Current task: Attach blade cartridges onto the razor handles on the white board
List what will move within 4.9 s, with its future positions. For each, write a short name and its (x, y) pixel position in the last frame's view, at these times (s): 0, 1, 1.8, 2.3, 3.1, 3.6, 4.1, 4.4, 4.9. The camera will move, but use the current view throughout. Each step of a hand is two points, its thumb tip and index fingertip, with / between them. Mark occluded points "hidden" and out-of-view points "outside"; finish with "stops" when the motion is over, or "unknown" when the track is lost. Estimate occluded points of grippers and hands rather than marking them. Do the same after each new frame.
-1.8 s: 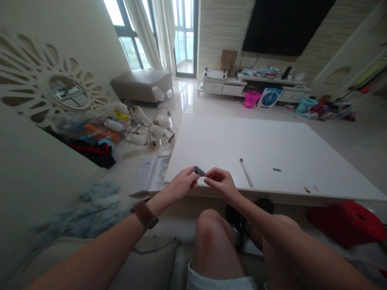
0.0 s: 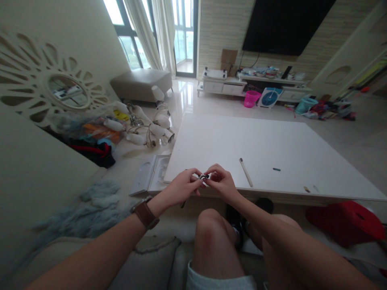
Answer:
green and black blade cartridge: (206, 176) (207, 173) (205, 170) (204, 171) (200, 168) (206, 173) stops

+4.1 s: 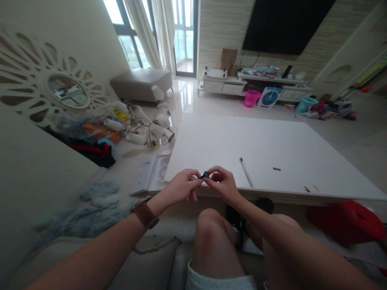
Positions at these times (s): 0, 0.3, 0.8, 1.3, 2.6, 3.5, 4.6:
silver and black razor handle: (200, 177) (200, 177) (200, 177) (200, 177) (200, 179) (198, 178) (193, 189)

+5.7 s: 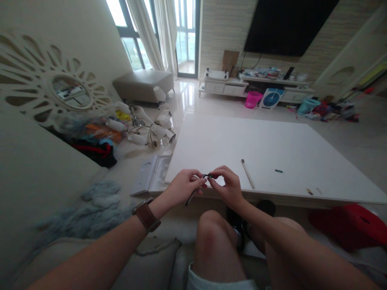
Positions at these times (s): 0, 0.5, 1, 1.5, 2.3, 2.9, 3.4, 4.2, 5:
silver and black razor handle: (195, 190) (203, 179) (193, 190) (191, 192) (202, 178) stops
green and black blade cartridge: (210, 176) (208, 175) (206, 174) (207, 175) (208, 176) (203, 177) (212, 175) (201, 174) (198, 177)
left hand: (209, 180)/(206, 183) (206, 181)/(206, 189) (207, 182)/(207, 186) (208, 182)/(205, 186) (209, 179)/(202, 183) (207, 178)/(201, 182) (208, 177)/(201, 182) (207, 176)/(201, 181) (204, 178)/(202, 191)

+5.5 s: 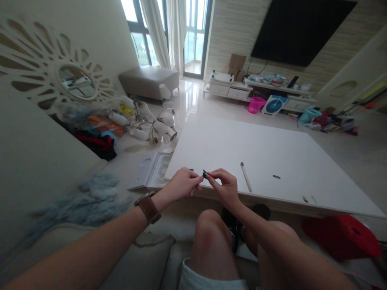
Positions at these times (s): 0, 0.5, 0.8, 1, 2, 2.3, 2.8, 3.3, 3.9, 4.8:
silver and black razor handle: (203, 176) (207, 180) (207, 179) (207, 179) (207, 180) (185, 169) (189, 171) (183, 170) stops
green and black blade cartridge: (206, 172) (221, 164) (252, 164) (276, 176) stops
left hand: (205, 177)/(201, 190) (208, 182)/(204, 192) (209, 181)/(206, 189) (210, 181)/(205, 190) (210, 181)/(205, 189) (192, 159)/(193, 164) (193, 164)/(196, 167) (187, 161)/(191, 163) stops
right hand: (208, 176)/(207, 176) (218, 165)/(218, 165) (251, 163)/(251, 164) (273, 179)/(275, 180) (273, 184)/(271, 180) (254, 173)/(252, 168) (202, 180)/(198, 176) (198, 187)/(190, 175) (199, 185)/(196, 180) (197, 176)/(197, 174)

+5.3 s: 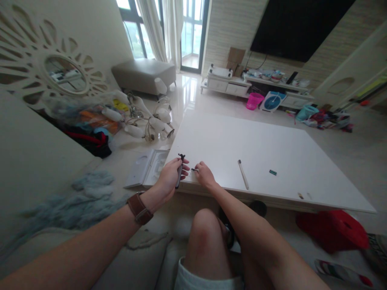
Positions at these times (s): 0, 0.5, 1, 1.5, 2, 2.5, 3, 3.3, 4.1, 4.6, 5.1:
silver and black razor handle: (180, 172) (180, 172) (180, 172) (180, 172) (180, 171) (180, 172) (181, 172) (183, 173) (192, 168) (193, 173) (193, 174)
dark blade cartridge: (194, 169) (195, 171) (195, 171) (194, 172) (194, 168) (191, 177) (191, 167) (198, 163) (209, 168) stops
left hand: (183, 160)/(188, 163) (184, 161)/(188, 163) (184, 161)/(188, 163) (184, 161)/(188, 164) (183, 161)/(188, 163) (183, 161)/(188, 164) (184, 162)/(189, 164) (185, 163)/(190, 164) (198, 172)/(197, 173) (198, 168)/(200, 176) (200, 169)/(199, 177)
right hand: (195, 171)/(194, 170) (196, 172)/(196, 172) (197, 172)/(196, 172) (198, 171)/(196, 172) (196, 169)/(195, 169) (195, 178)/(193, 179) (192, 170)/(190, 171) (199, 165)/(199, 163) (207, 169)/(208, 166) stops

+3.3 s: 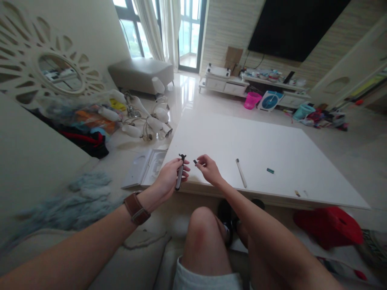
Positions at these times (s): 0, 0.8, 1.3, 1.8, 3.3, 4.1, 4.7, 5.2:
silver and black razor handle: (180, 172) (189, 167) (191, 171) (190, 173) (188, 183) (187, 185) (190, 183) (195, 180)
dark blade cartridge: (195, 162) (204, 165) (204, 166) (204, 166) (203, 167) (206, 165) (203, 167) (201, 168)
left hand: (183, 162)/(188, 163) (195, 171)/(194, 172) (196, 167)/(198, 175) (197, 168)/(197, 176) (199, 169)/(200, 177) (198, 173)/(201, 174) (200, 173)/(204, 180) (204, 174)/(205, 183)
right hand: (196, 164)/(197, 162) (204, 168)/(205, 165) (205, 168)/(205, 168) (205, 169)/(204, 168) (205, 167)/(205, 166) (206, 165)/(209, 162) (206, 166)/(207, 164) (204, 169)/(204, 169)

